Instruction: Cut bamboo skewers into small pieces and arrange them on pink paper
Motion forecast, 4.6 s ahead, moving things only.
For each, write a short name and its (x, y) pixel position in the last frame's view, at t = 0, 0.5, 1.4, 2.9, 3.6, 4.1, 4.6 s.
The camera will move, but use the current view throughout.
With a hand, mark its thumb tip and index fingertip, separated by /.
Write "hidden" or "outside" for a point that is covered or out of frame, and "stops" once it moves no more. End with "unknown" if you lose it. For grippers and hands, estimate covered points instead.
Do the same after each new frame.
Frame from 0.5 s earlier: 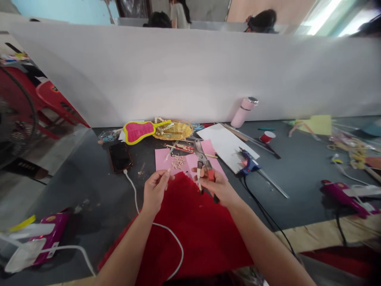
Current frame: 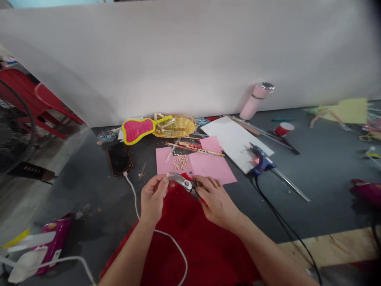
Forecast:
metal shears with red and black handles: (188, 185) (186, 187) (187, 191) (188, 186) (189, 189) (191, 194) (189, 193)
short bamboo skewer piece: (167, 176) (168, 178) (169, 181) (171, 178) (171, 180) (171, 193) (171, 186)
left hand: (167, 179)/(170, 179) (169, 180)/(172, 182) (168, 184)/(171, 186) (172, 182)/(171, 182) (172, 183)/(168, 187) (174, 195)/(170, 197) (172, 190)/(169, 192)
right hand: (204, 199)/(193, 193) (202, 200)/(192, 196) (202, 204)/(188, 184) (205, 197)/(191, 179) (205, 199)/(190, 183) stops

